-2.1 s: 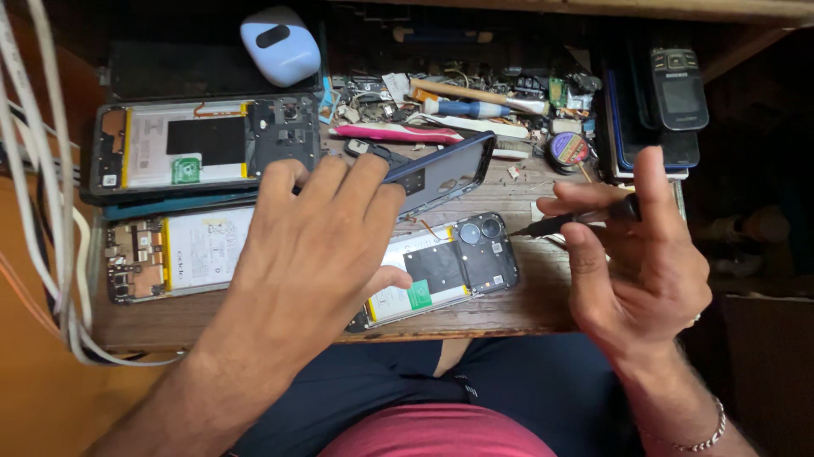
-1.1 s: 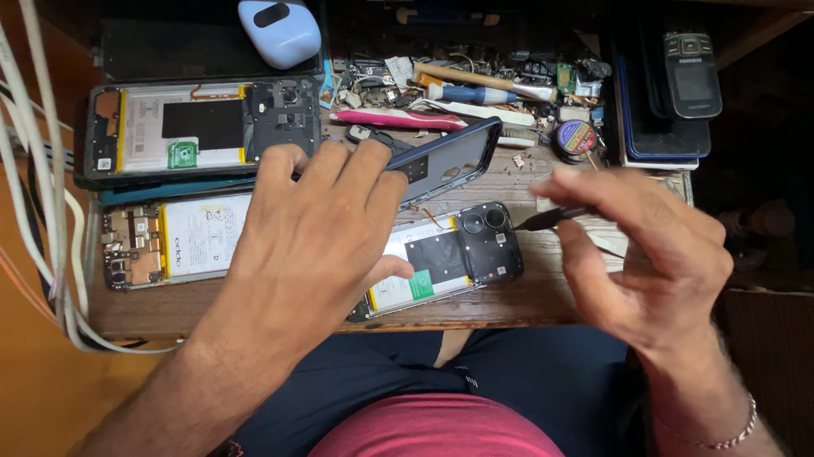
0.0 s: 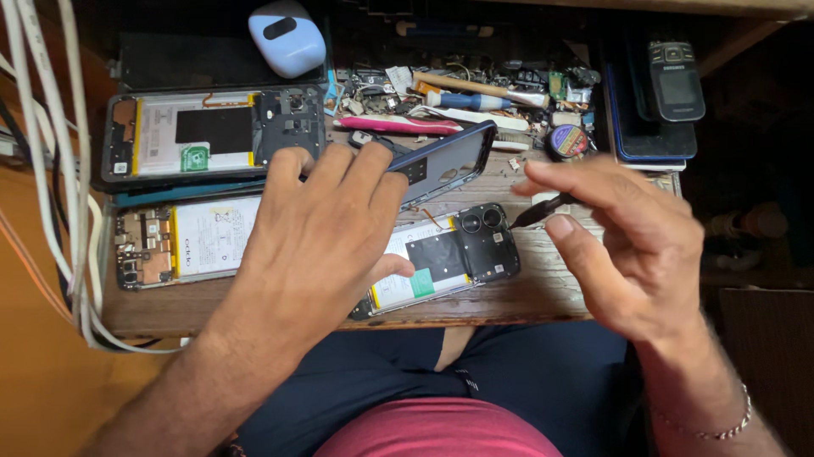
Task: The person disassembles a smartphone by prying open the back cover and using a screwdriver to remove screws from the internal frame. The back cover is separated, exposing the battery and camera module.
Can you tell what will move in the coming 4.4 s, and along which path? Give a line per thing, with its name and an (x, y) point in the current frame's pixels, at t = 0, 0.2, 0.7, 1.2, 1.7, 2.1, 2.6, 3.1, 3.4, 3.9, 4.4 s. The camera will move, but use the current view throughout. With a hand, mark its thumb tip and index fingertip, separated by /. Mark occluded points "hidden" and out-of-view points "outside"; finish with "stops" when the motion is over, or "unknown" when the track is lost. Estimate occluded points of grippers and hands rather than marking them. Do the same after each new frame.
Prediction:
black precision screwdriver: (557, 204) (548, 205) (572, 191) (556, 203) (558, 200) (552, 206) (560, 194) (563, 198) (565, 196) (556, 199) (536, 215)
left hand: (409, 274)/(384, 195) (410, 273)/(388, 192) (416, 268)/(395, 179) (413, 272)/(395, 181) (409, 278)/(389, 190) stops
right hand: (549, 216)/(537, 166) (559, 199)/(564, 145) (578, 195)/(595, 119) (545, 198)/(563, 128) (555, 212)/(567, 140) (547, 219)/(554, 152) (567, 205)/(577, 134) (559, 201)/(592, 122) (559, 203)/(601, 124) (544, 206)/(572, 132) (541, 224)/(522, 175)

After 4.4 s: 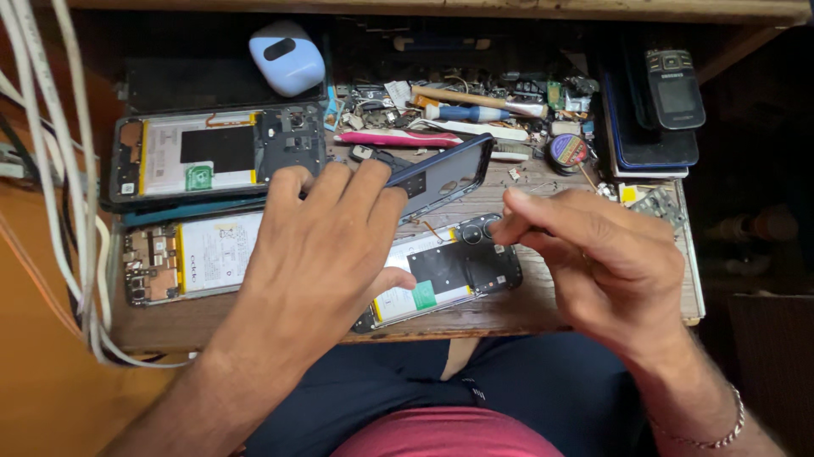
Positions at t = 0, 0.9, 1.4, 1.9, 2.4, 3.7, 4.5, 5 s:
black precision screwdriver: (537, 230) (539, 218) (542, 220) (538, 216) (548, 208) (561, 234) (537, 244) (544, 230)
right hand: (542, 238)/(521, 192) (530, 238)/(539, 167) (546, 223)/(560, 148) (532, 234)/(544, 167) (550, 208)/(572, 136) (569, 228)/(607, 168) (534, 241)/(529, 204) (551, 242)/(568, 175)

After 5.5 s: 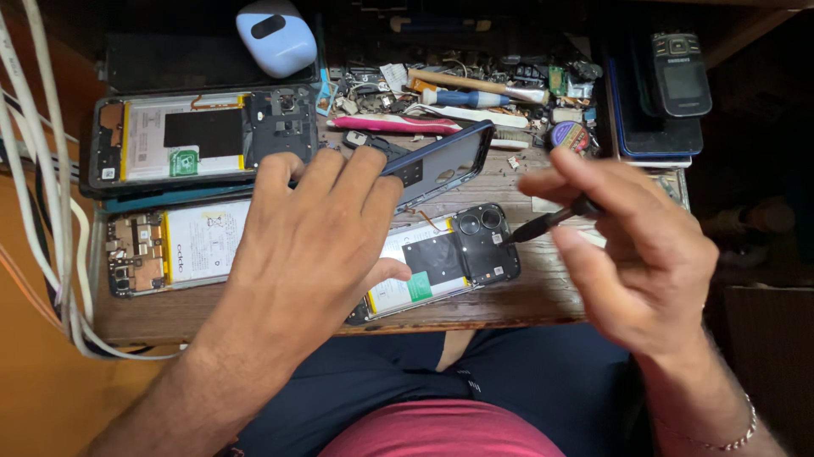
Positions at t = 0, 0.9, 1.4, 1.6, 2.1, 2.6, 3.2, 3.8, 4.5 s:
black precision screwdriver: (552, 220) (554, 221) (545, 230) (551, 217) (548, 220) (562, 224) (593, 244) (591, 244) (568, 252)
right hand: (545, 231)/(568, 156) (561, 222)/(579, 152) (533, 232)/(558, 159) (556, 226)/(572, 143) (553, 221)/(578, 156) (540, 237)/(579, 148) (587, 245)/(658, 171) (581, 251)/(637, 177) (576, 243)/(577, 210)

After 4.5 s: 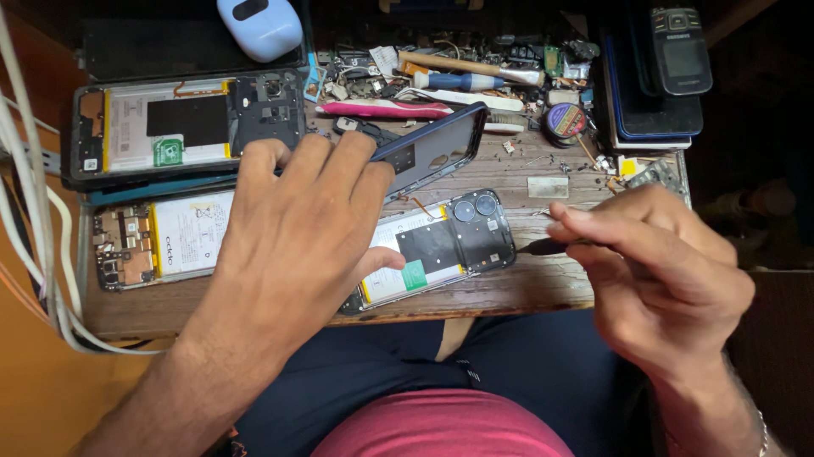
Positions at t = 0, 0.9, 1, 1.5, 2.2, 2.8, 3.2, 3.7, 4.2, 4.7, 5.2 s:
black precision screwdriver: (567, 246) (576, 244) (574, 243) (569, 242) (571, 249) (578, 245) (583, 244) (575, 251) (551, 264) (554, 263) (562, 263)
right hand: (576, 237)/(577, 203) (584, 253)/(592, 196) (590, 253)/(597, 191) (570, 240)/(598, 178) (555, 252)/(589, 180) (563, 253)/(621, 175) (578, 250)/(638, 169) (555, 256)/(607, 184) (534, 276)/(564, 230) (547, 276)/(555, 226) (560, 260)/(580, 203)

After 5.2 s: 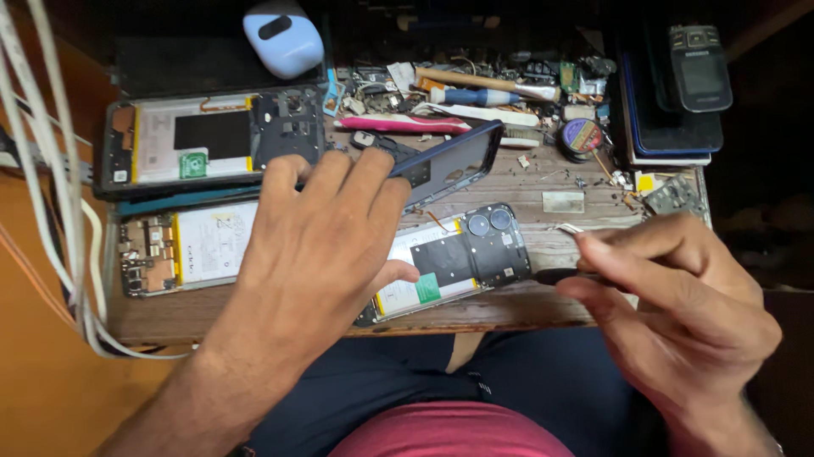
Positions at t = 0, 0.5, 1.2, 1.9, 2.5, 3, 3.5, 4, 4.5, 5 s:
black precision screwdriver: (575, 275) (579, 272) (578, 277) (578, 272) (571, 270) (553, 270) (542, 267) (554, 242) (555, 239) (563, 226)
left hand: (416, 280)/(396, 192) (416, 287)/(393, 206) (415, 291)/(392, 208) (414, 286)/(392, 202) (415, 284)/(392, 195) (414, 282)/(390, 199) (411, 280)/(388, 198) (412, 275)/(383, 195) (413, 270)/(381, 191) (413, 271)/(380, 184)
right hand: (573, 272)/(594, 217) (595, 282)/(604, 224) (585, 293)/(601, 224) (571, 290)/(595, 227) (580, 279)/(628, 208) (560, 281)/(597, 210) (547, 268)/(587, 203) (556, 236)/(601, 157) (557, 231)/(603, 154) (572, 215)/(619, 138)

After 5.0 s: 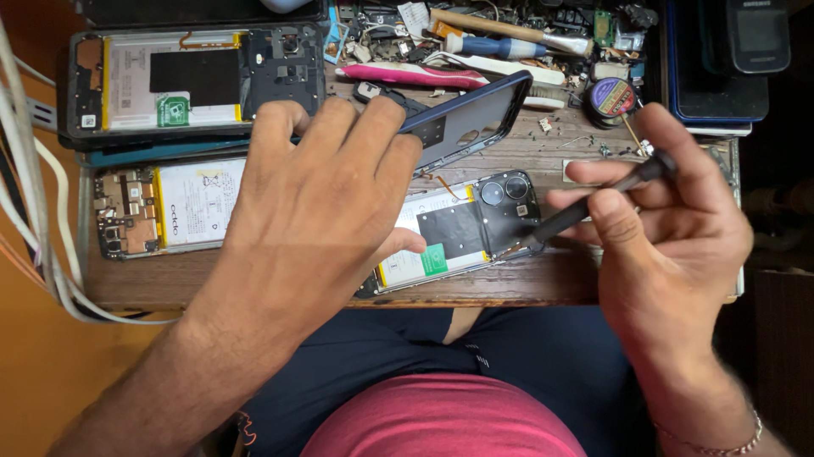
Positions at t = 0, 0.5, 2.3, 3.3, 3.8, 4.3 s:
black precision screwdriver: (585, 208) (588, 225) hidden (551, 211) (538, 228) (537, 222)
left hand: (421, 248)/(392, 149) (421, 251)/(390, 153) (394, 197)/(395, 133) (423, 236)/(401, 170) stops
right hand: (598, 196)/(655, 114) (591, 216)/(653, 144) (533, 224)/(521, 173) (568, 217)/(589, 147) (532, 234)/(561, 164) (553, 229)/(579, 155)

